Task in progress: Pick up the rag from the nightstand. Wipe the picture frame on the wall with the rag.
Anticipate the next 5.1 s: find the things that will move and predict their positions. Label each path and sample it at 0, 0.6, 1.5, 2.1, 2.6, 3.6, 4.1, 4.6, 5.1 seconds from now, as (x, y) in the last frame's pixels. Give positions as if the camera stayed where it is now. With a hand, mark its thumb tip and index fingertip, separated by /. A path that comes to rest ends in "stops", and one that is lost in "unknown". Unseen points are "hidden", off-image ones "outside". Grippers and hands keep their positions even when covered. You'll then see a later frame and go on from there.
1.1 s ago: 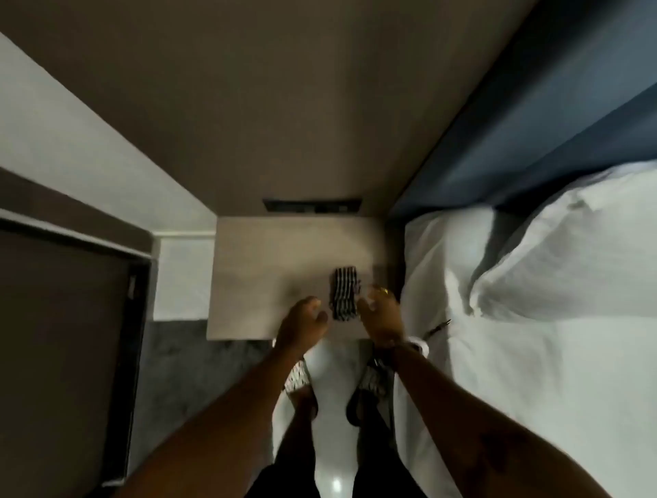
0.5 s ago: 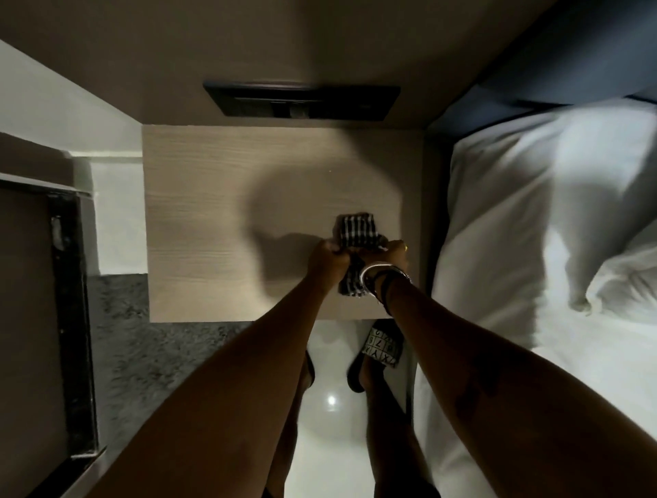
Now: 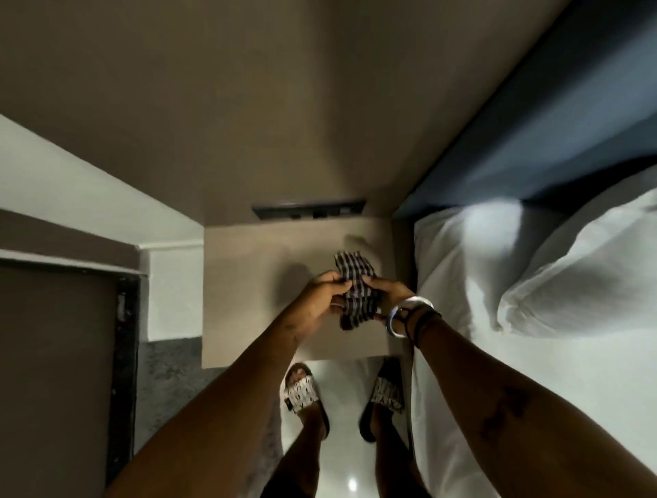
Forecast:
black and white checkered rag: (357, 290) (514, 155) hidden hidden hidden hidden hidden hidden hidden
left hand: (351, 285)/(354, 283) (477, 121)/(474, 117) unknown
right hand: (361, 282)/(355, 283) (576, 121)/(504, 112) unknown

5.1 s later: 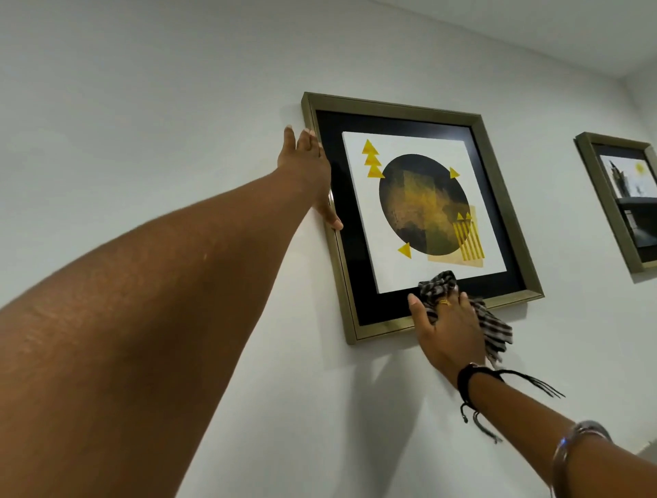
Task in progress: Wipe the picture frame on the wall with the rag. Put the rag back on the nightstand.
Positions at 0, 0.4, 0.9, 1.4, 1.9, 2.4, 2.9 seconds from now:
black and white checkered rag: (464, 308) (398, 320) (448, 312) (358, 261) (325, 178) outside hidden
left hand: (341, 227)/(320, 147) (341, 227)/(319, 148) (340, 227)/(319, 146) (317, 190)/(316, 151) (271, 236)/(288, 180) outside unknown
right hand: (415, 299)/(430, 311) (346, 335)/(370, 301) (402, 311)/(418, 299) (319, 276)/(349, 241) (322, 192)/(325, 189) outside unknown

